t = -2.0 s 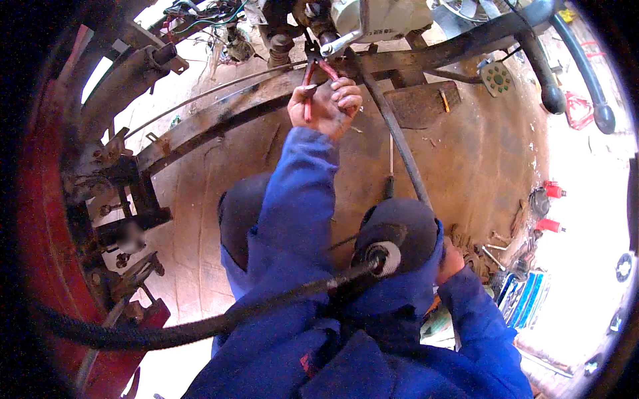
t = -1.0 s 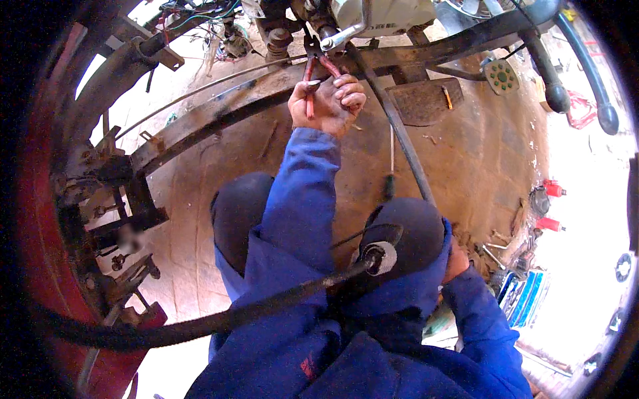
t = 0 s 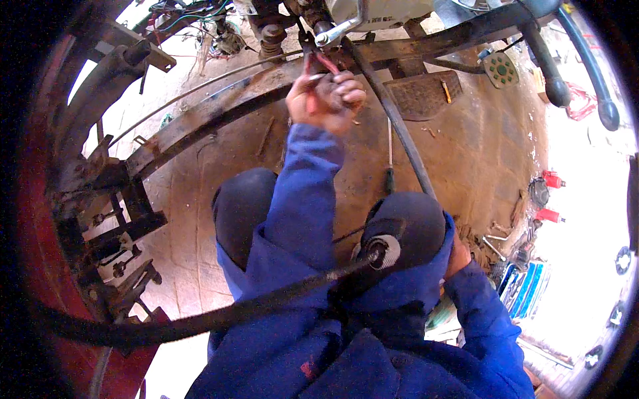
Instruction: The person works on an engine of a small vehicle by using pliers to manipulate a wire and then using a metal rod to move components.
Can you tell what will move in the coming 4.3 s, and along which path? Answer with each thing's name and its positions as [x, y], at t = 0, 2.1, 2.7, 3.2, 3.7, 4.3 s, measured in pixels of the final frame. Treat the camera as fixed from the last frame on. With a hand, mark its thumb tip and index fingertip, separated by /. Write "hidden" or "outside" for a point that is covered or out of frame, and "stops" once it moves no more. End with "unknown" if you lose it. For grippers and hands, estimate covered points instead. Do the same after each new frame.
left hand: [313, 78]/[332, 77] [295, 55]/[320, 48] [304, 64]/[318, 57] [326, 65]/[334, 60] [333, 65]/[338, 65] [303, 76]/[327, 61]

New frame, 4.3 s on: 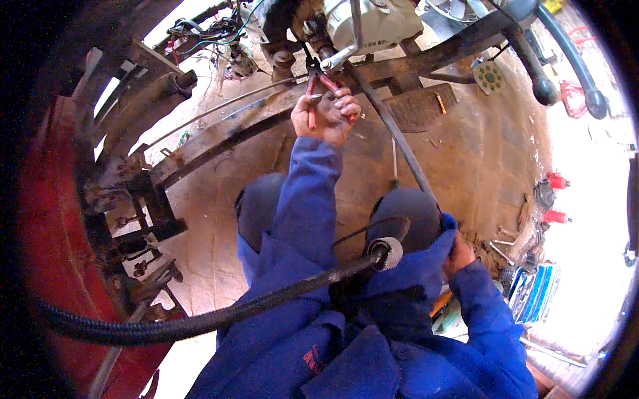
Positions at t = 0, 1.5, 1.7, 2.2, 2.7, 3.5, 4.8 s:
left hand: [311, 98]/[331, 84] [313, 77]/[330, 75] [313, 76]/[331, 76] [307, 79]/[327, 74] [310, 89]/[327, 77] [306, 79]/[333, 78] [304, 78]/[319, 69]

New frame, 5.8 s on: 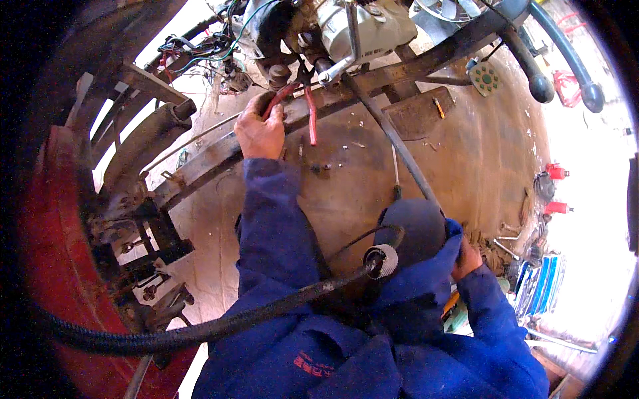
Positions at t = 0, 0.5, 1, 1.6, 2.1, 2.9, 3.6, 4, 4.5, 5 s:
red-handled pliers: [301, 90] [299, 90] [304, 89] [313, 89] [310, 88] [310, 88] [306, 90] [310, 90] stops
left hand: [277, 105]/[272, 96] [276, 110]/[261, 104] [261, 116]/[291, 112] [292, 108]/[332, 98] [283, 109]/[329, 95] [278, 107]/[329, 93] [285, 108]/[325, 92] [292, 108]/[329, 90] [306, 105]/[324, 88] [301, 107]/[316, 90]

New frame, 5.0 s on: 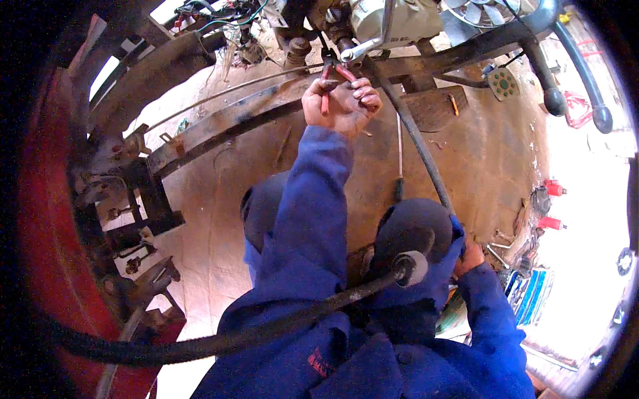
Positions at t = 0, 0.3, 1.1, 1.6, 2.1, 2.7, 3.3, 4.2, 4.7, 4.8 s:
left hand: [317, 83]/[335, 68] [324, 81]/[341, 68] [338, 85]/[349, 87] [333, 95]/[351, 95] [339, 94]/[354, 94] [345, 90]/[358, 93] [326, 97]/[348, 97] [355, 90]/[361, 94] [347, 92]/[356, 96] [353, 89]/[359, 96]
right hand: [449, 250]/[456, 238] [446, 244]/[452, 227] [447, 243]/[451, 223] [448, 245]/[453, 228] [456, 247]/[460, 231] stops

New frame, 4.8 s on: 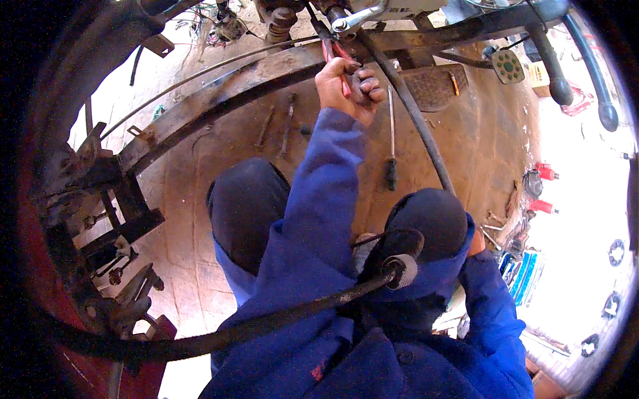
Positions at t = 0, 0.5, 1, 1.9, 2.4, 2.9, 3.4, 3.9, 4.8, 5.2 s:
red-handled pliers: [333, 49] [332, 49] [331, 50] [326, 46] [317, 44] [307, 35] [315, 37] [314, 41] [315, 121] [314, 124]
long metal rod: [419, 122] [422, 117] [418, 112] [415, 117] [414, 124] [410, 125] [410, 125] [411, 123] [410, 124] [404, 124]
left hand: [346, 63]/[353, 71] [348, 67]/[350, 69] [343, 65]/[352, 66] [327, 53]/[344, 57] [302, 52]/[332, 50] [287, 35]/[323, 29] [305, 48]/[327, 31] [308, 61]/[314, 43] [302, 116]/[290, 103] [323, 46]/[312, 25]

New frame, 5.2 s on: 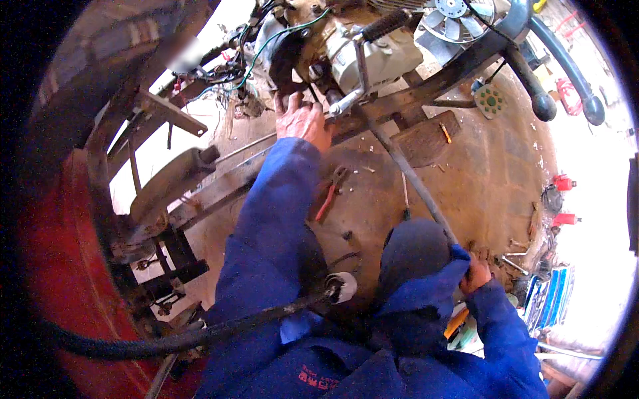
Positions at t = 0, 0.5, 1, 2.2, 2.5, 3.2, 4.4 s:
left hand: [328, 123]/[316, 104] [326, 113]/[314, 105] [313, 116]/[308, 110] [317, 106]/[309, 102] [311, 110]/[305, 105] [310, 110]/[309, 106] [306, 112]/[306, 109]
right hand: [460, 271]/[463, 262] [460, 278]/[463, 261] [456, 281]/[460, 264] [458, 279]/[462, 262] [459, 284]/[462, 264] [469, 280]/[468, 260] [457, 276]/[467, 255]

